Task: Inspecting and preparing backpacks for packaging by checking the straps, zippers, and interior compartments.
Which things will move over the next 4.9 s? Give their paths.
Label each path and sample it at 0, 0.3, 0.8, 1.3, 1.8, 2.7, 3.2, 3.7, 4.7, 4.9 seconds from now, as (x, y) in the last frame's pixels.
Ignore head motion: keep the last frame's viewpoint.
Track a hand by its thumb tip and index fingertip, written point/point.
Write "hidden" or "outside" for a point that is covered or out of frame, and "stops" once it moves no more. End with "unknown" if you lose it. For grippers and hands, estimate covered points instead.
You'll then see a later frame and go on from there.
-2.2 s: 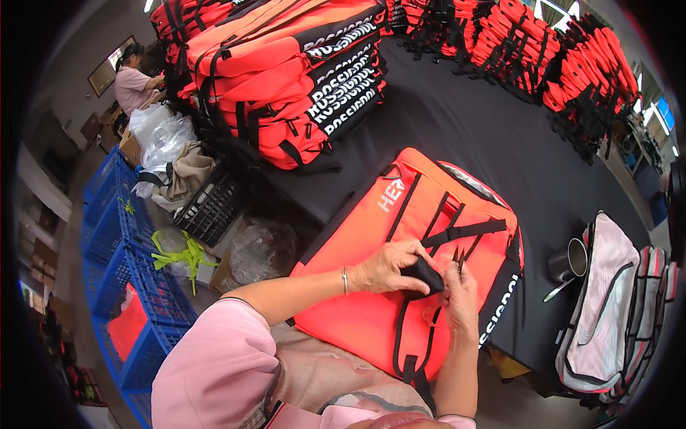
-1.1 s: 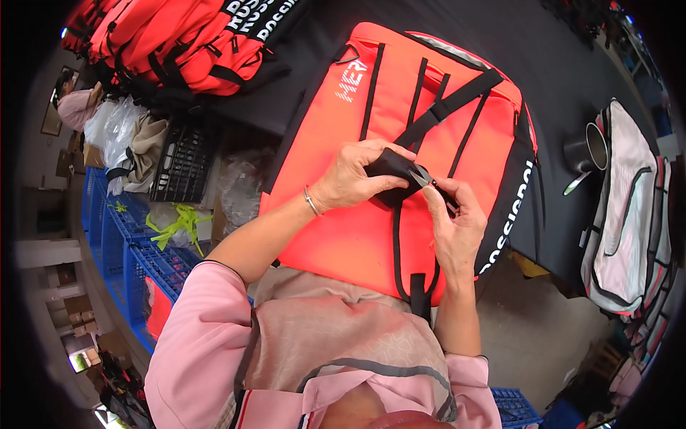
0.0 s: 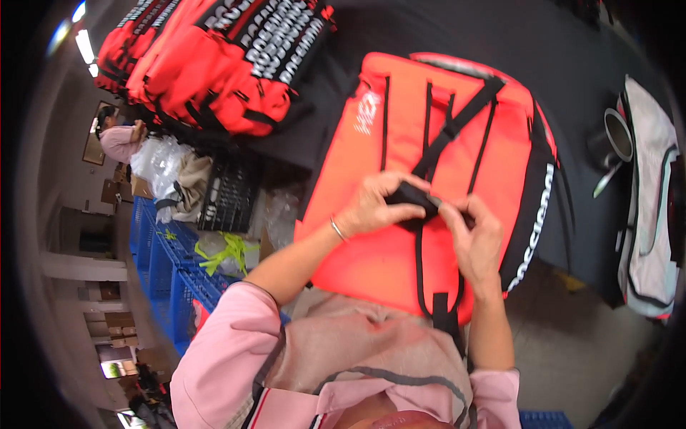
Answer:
neon orange backpack: (429, 182) (431, 186) (416, 196) (416, 208) stops
small thread snips: (450, 210) (442, 213) (541, 208) (442, 319) (439, 281) (430, 318) (429, 240) (447, 278) (421, 278) (419, 277)
left hand: (418, 214)/(423, 188) (419, 217)/(424, 199) (392, 281)/(410, 265) (389, 271)/(383, 236) (395, 252)/(401, 247) (394, 266)/(405, 266) (402, 267)/(413, 257) (416, 252)/(387, 275) stops
right hand: (442, 214)/(450, 211) (438, 216)/(447, 213) (520, 202)/(533, 192) (445, 323)/(440, 313) (424, 281)/(442, 271) (420, 321)/(424, 308) (426, 239)/(427, 230) (434, 286)/(452, 271) (420, 285)/(433, 277) (422, 281)/(432, 276)

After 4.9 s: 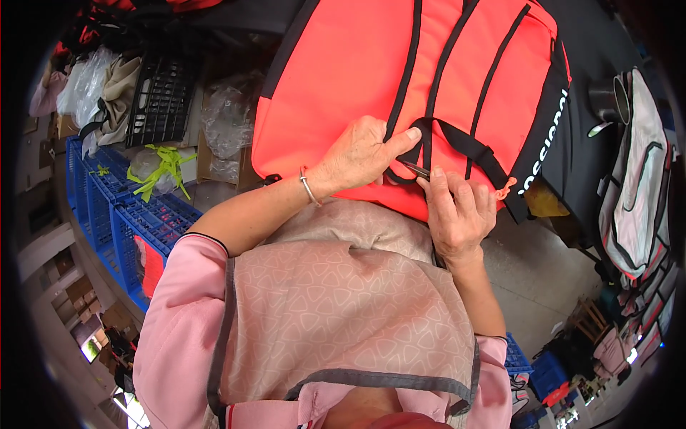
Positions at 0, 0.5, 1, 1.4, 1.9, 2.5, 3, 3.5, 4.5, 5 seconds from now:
small thread snips: (420, 172) (421, 171) (440, 173) (422, 168) (419, 169) (415, 170) (418, 167) (469, 161) (439, 175) (486, 149)
left hand: (417, 133)/(377, 166) (417, 133)/(377, 164) (415, 123)/(384, 160) (416, 125)/(381, 161) (421, 133)/(380, 171) (416, 125)/(373, 163) (413, 127)/(376, 163) (410, 190)/(415, 170) (408, 189)/(414, 169) (406, 188)/(393, 177)
right hand: (423, 177)/(439, 171) (430, 174)/(439, 172) (436, 182)/(452, 170) (442, 173)/(444, 172) (435, 181)/(429, 172) (434, 172)/(432, 163) (436, 172)/(444, 175) (455, 169)/(469, 154) (441, 184)/(457, 176) (485, 152)/(490, 138)

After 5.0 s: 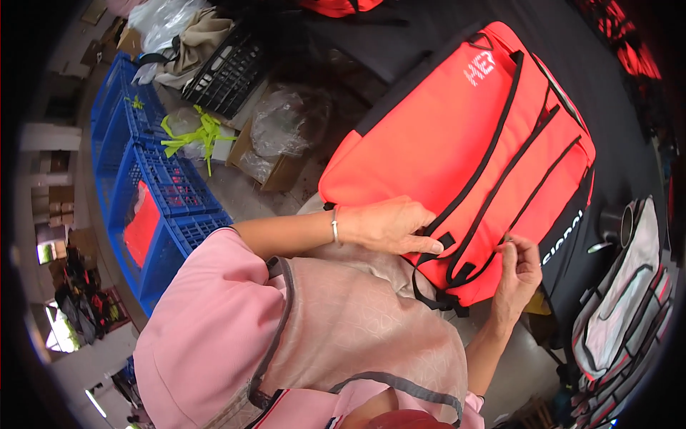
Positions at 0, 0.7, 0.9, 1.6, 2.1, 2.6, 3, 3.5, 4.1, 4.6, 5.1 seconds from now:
neon orange backpack: (472, 177) (470, 164) (477, 160) (478, 159) (482, 174) (466, 179) (480, 188) (491, 194) (493, 186) (494, 182) (613, 142)
small thread snips: (504, 242) (506, 166) (511, 168) (528, 180) (532, 179) (458, 79) (505, 100) (508, 98) (571, 231) (571, 247) (645, 321)
left hand: (431, 253)/(423, 241) (362, 176)/(375, 158) (369, 186)/(372, 167) (443, 111)/(428, 84) (450, 137)/(450, 116) (388, 161)/(392, 125) (391, 208)/(402, 172) (389, 209)/(406, 185) (477, 137)/(492, 97) (474, 111)/(456, 56) outside
right hand: (502, 245)/(509, 235) (493, 148)/(495, 151) (500, 148)/(499, 153) (516, 159)/(511, 163) (521, 153)/(513, 160) (453, 79)/(462, 72) (487, 81)/(492, 83) (508, 90)/(507, 89) (570, 221)/(576, 223) (566, 236)/(563, 248) (651, 297)/(646, 297)

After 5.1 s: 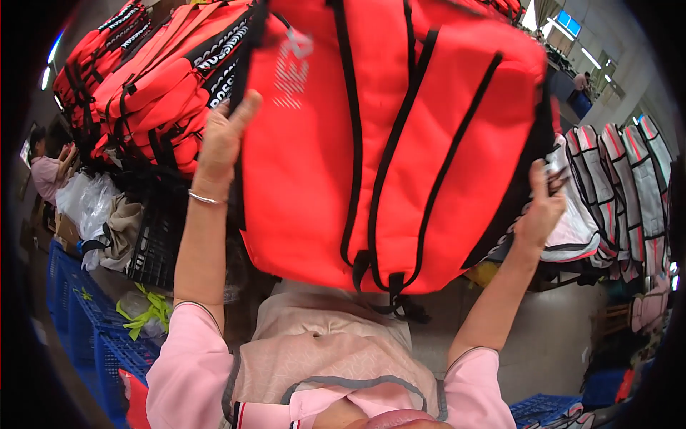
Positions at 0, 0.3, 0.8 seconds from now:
neon orange backpack: (386, 134) (388, 72) (347, 185)
small thread snips: (554, 177) (539, 103) (473, 149)
left hand: (250, 97)/(254, 96) (238, 26)/(248, 34) (268, 111)/(271, 117)
right hand: (538, 163)/(537, 167) (526, 91)/(523, 100) (462, 152)/(464, 154)

